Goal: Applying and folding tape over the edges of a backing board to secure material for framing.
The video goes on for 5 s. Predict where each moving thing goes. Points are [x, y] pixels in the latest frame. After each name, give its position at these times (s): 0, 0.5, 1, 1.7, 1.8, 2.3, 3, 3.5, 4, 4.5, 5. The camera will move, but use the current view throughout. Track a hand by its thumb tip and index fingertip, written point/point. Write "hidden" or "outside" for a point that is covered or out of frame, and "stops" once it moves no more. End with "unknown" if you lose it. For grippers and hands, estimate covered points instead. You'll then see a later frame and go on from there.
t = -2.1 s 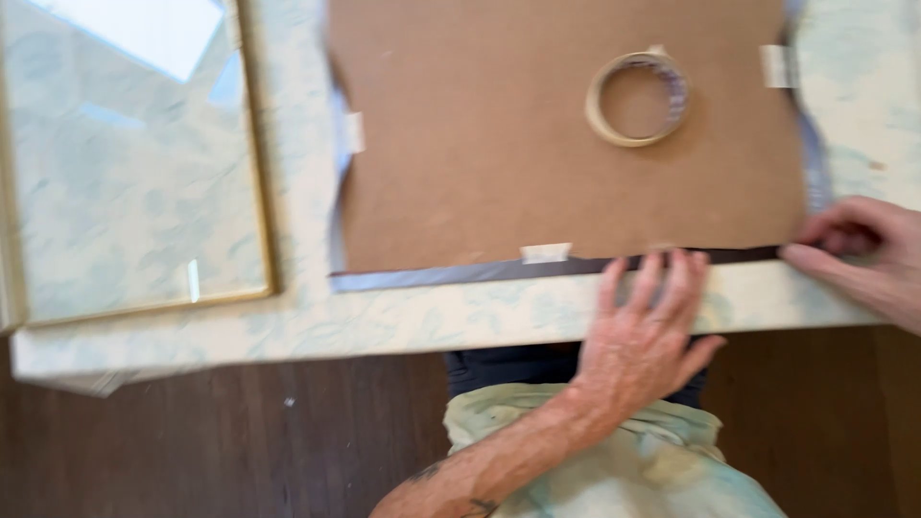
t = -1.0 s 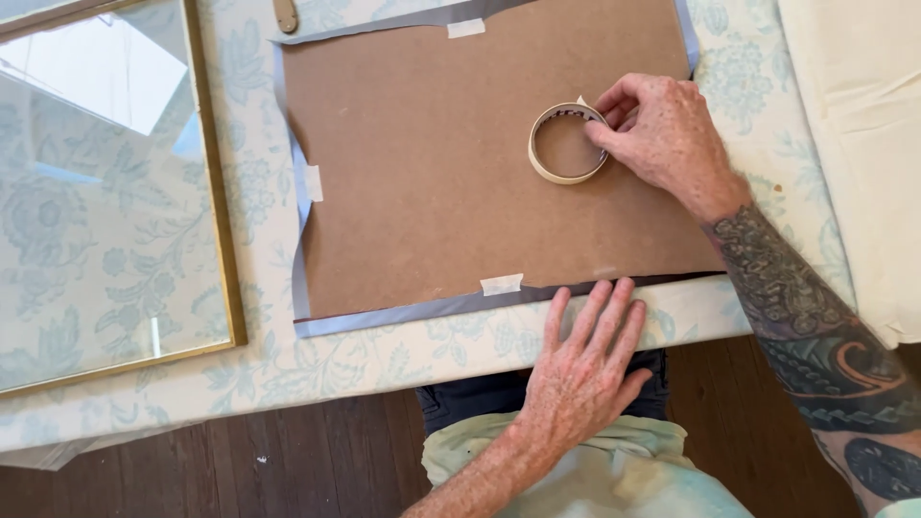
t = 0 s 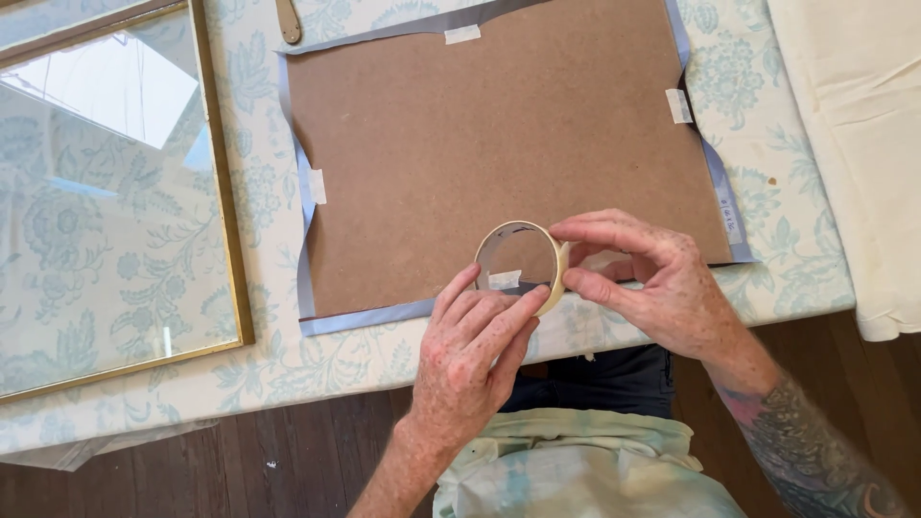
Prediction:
roll of masking tape: [518, 268] [510, 263] [493, 261] [499, 261] [500, 262] [503, 262] [445, 203] [447, 192] stops
short strip of masking tape: hidden hidden [563, 258] [578, 252] [579, 251] [583, 249] [594, 257] [579, 288] [546, 287] stops
left hand: [529, 314]/[544, 288] [538, 305]/[540, 268] [533, 280]/[540, 264] [542, 260]/[545, 258] [543, 260]/[544, 258] [549, 257]/[544, 261] [495, 195]/[493, 197] [505, 225]/[502, 209] [538, 283]/[540, 251] [538, 274]/[536, 242] [531, 277]/[541, 237]
right hand: [567, 279]/[553, 238] [571, 257]/[573, 257] [587, 259]/[590, 246] [550, 262]/[559, 237] [551, 259]/[558, 236] [556, 260]/[560, 247] [588, 269]/[600, 253] [583, 294]/[583, 287] [553, 289]/[554, 271] [555, 279]/[565, 280] [557, 279]/[561, 274]

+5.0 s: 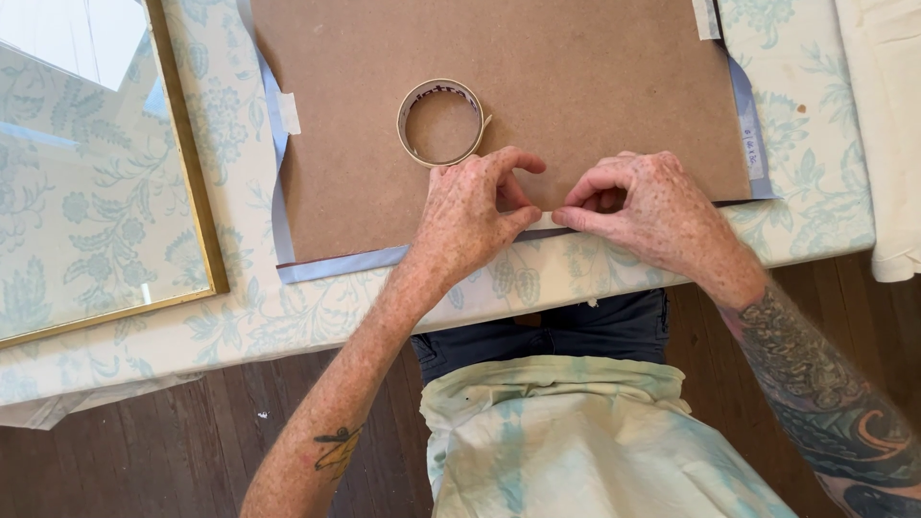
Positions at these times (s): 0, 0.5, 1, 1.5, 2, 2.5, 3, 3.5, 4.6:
left hand: [532, 216]/[544, 172] [529, 220]/[541, 174] [526, 220]/[537, 172] [528, 221]/[537, 175] [533, 228]/[544, 182] [513, 243]/[531, 200] [535, 234]/[529, 225] [518, 231]/[523, 224] [519, 238]/[519, 219]
right hand: [563, 217]/[566, 212] [562, 221]/[568, 215] [558, 221]/[564, 216] [554, 224]/[567, 218] [550, 230]/[564, 218] [563, 226]/[567, 219] [560, 233]/[560, 224] [554, 233]/[570, 227] [551, 230]/[572, 226]

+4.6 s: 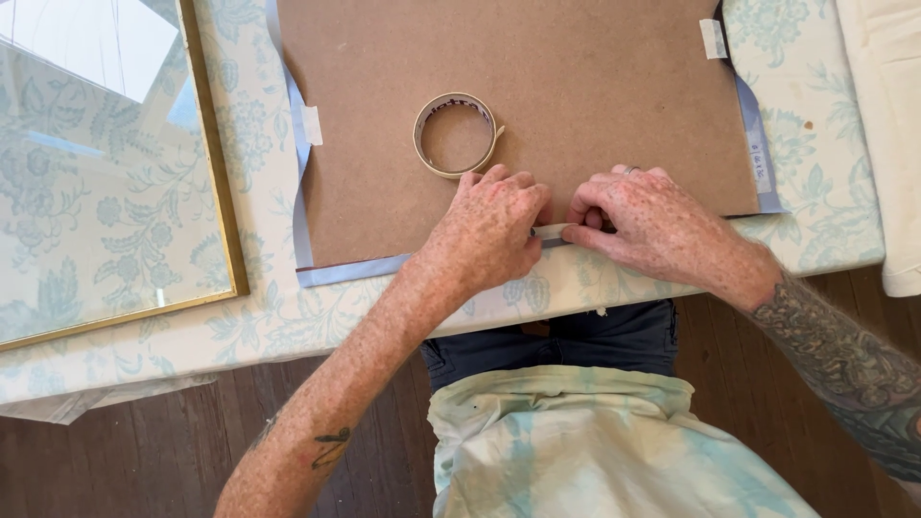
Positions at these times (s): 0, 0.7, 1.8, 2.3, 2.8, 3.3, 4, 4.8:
left hand: [532, 245]/[533, 226] [538, 232]/[531, 228] [544, 230]/[531, 228] [542, 227]/[530, 217] [526, 232]/[525, 196] [556, 283]/[551, 239] [567, 288]/[545, 230] [570, 287]/[544, 225]
right hand: [564, 237]/[585, 234] [564, 234]/[584, 229] [562, 231]/[585, 234] [557, 230]/[576, 231] [562, 232]/[581, 234] [565, 233]/[587, 234] [560, 227]/[584, 229] [564, 237]/[613, 225]

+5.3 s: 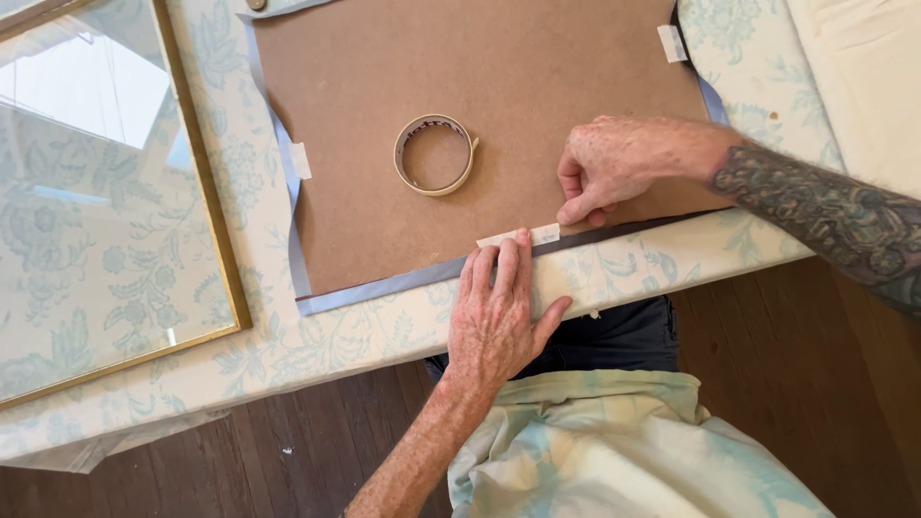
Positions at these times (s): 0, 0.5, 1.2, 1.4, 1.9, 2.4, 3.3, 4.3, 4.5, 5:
roll of masking tape: [433, 154] [433, 154] [433, 154] [433, 154] [433, 154] [431, 153] [463, 178] [477, 180] [435, 155] [428, 149]
short strip of masking tape: hidden hidden hidden hidden hidden hidden [533, 170] [532, 181] [582, 161] [638, 217]
left hand: [569, 296]/[522, 234] [575, 301]/[523, 231] [577, 302]/[523, 231] [574, 299]/[524, 231] [564, 278]/[529, 235] [451, 189]/[428, 143] [514, 183]/[520, 171] [500, 149]/[508, 160] [478, 142]/[486, 139] [483, 166]/[483, 114]
right hand: [562, 230]/[588, 219] [554, 232]/[587, 212] [568, 226]/[594, 200] [546, 234]/[572, 211] [542, 230]/[564, 215] [504, 158]/[482, 108] [519, 184]/[523, 155] [524, 182]/[531, 174] [564, 187]/[570, 154] [650, 220]/[653, 208]

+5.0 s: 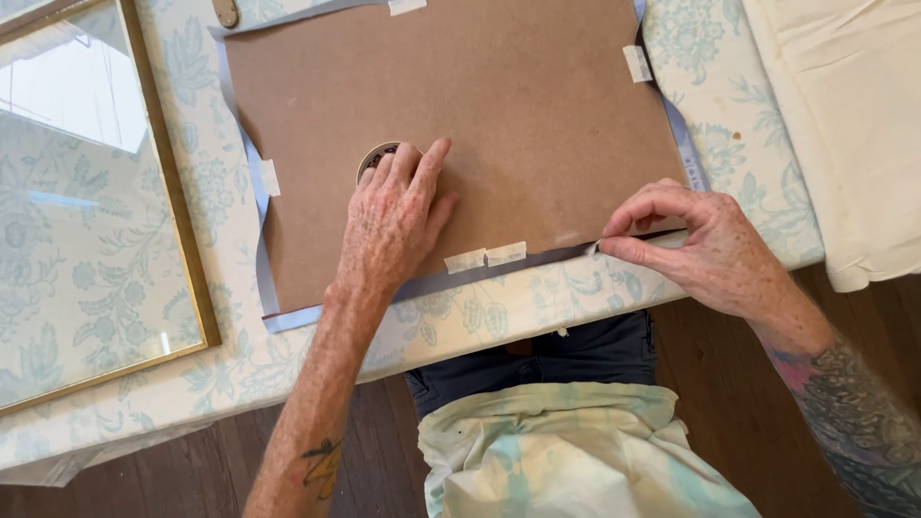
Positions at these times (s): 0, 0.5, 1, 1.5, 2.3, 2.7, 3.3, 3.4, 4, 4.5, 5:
short strip of masking tape: [593, 248] [562, 266] [551, 252] stops
left hand: [447, 192]/[445, 143] [548, 266]/[558, 237] [541, 248]/[544, 249] [533, 249]/[534, 249] [529, 249]/[530, 248] [533, 254]/[531, 249] [531, 264]/[528, 245] [530, 264]/[527, 246] [528, 270]/[533, 252] [539, 261]/[529, 257] [522, 268]/[525, 256]
right hand: [605, 250]/[607, 239] [576, 272]/[563, 239] [557, 251]/[566, 241] [556, 255]/[553, 232] [551, 257]/[550, 232] [548, 259]/[551, 233] [551, 259]/[554, 235] [556, 262]/[557, 239] [563, 261]/[557, 244] [560, 263]/[560, 240] [556, 261]/[569, 258]

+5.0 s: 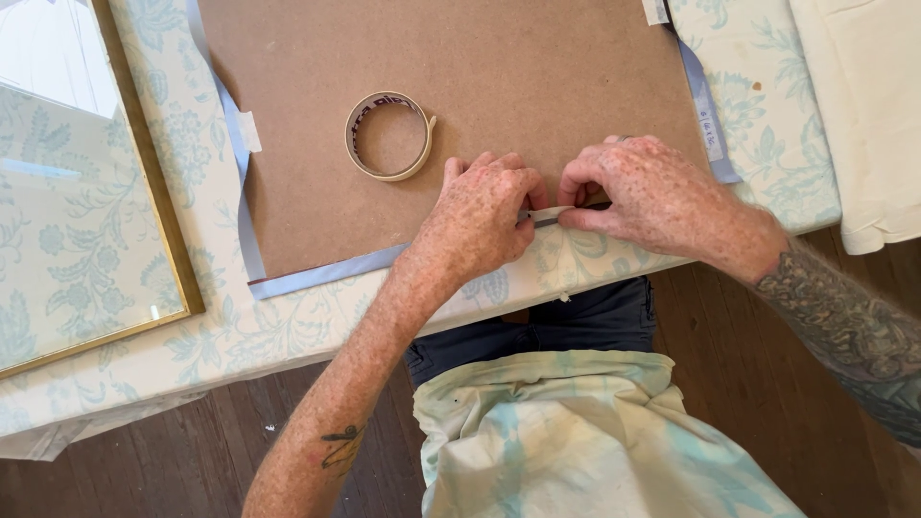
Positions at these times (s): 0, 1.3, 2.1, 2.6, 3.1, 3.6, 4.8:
left hand: [526, 228]/[530, 215] [535, 222]/[536, 219] [525, 199]/[524, 214] [535, 212]/[523, 210] [535, 207]/[528, 207] [534, 217]/[528, 196] [539, 230]/[510, 151]
right hand: [562, 220]/[576, 217] [571, 218]/[583, 214] [557, 215]/[581, 211] [559, 216]/[581, 208] [552, 215]/[580, 208] [553, 215]/[579, 210] [561, 215]/[593, 201]

